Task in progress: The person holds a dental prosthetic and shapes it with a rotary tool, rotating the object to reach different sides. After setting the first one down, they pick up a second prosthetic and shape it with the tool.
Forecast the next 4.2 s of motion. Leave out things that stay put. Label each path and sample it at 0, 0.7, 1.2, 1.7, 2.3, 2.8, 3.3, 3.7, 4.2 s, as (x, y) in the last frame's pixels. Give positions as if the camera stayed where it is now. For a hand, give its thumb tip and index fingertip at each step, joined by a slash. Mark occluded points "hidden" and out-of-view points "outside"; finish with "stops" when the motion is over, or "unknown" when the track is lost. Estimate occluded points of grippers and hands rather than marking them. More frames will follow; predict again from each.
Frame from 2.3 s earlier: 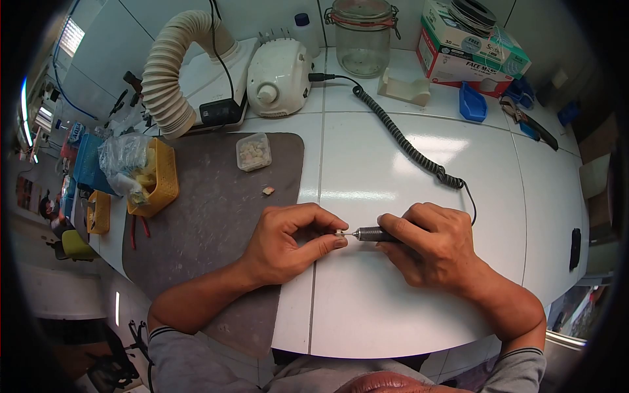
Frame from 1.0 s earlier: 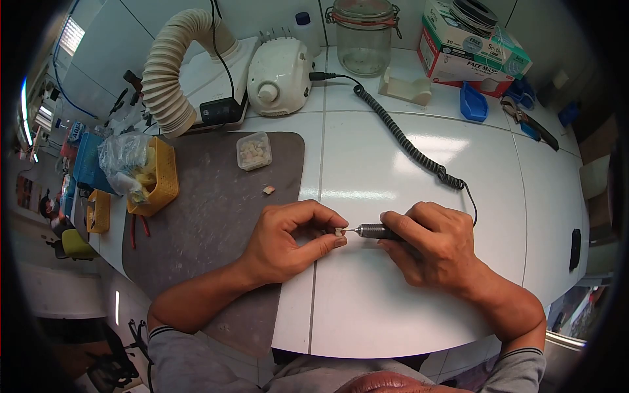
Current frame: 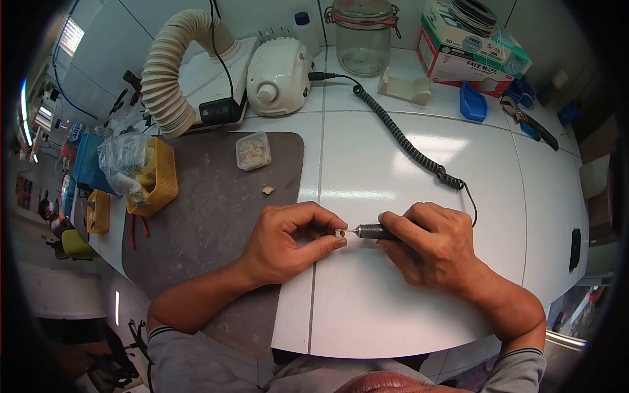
dark corded rotary handpiece: (381, 233) (381, 234) (382, 232) (382, 233) (387, 227) (391, 224) (388, 227) stops

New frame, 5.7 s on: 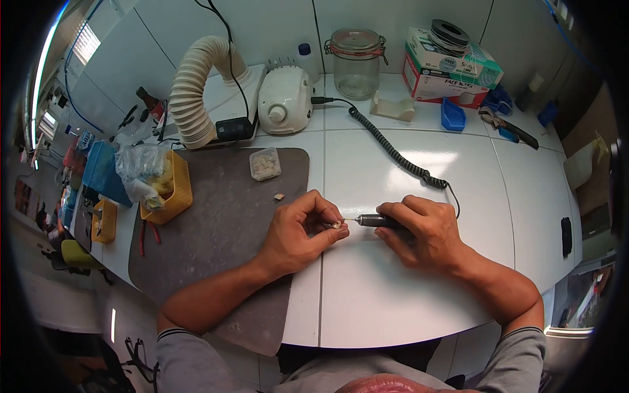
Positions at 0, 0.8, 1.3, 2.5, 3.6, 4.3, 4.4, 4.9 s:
dark corded rotary handpiece: (381, 221) (381, 221) (381, 222) (380, 223) (380, 224) (384, 234) (387, 231) (388, 230)
right hand: (380, 231)/(384, 215) (380, 232)/(385, 215) (382, 233)/(383, 215) (381, 234)/(384, 216) (381, 234)/(384, 217) (374, 245)/(399, 234) (375, 243)/(402, 234) (378, 239)/(407, 234)

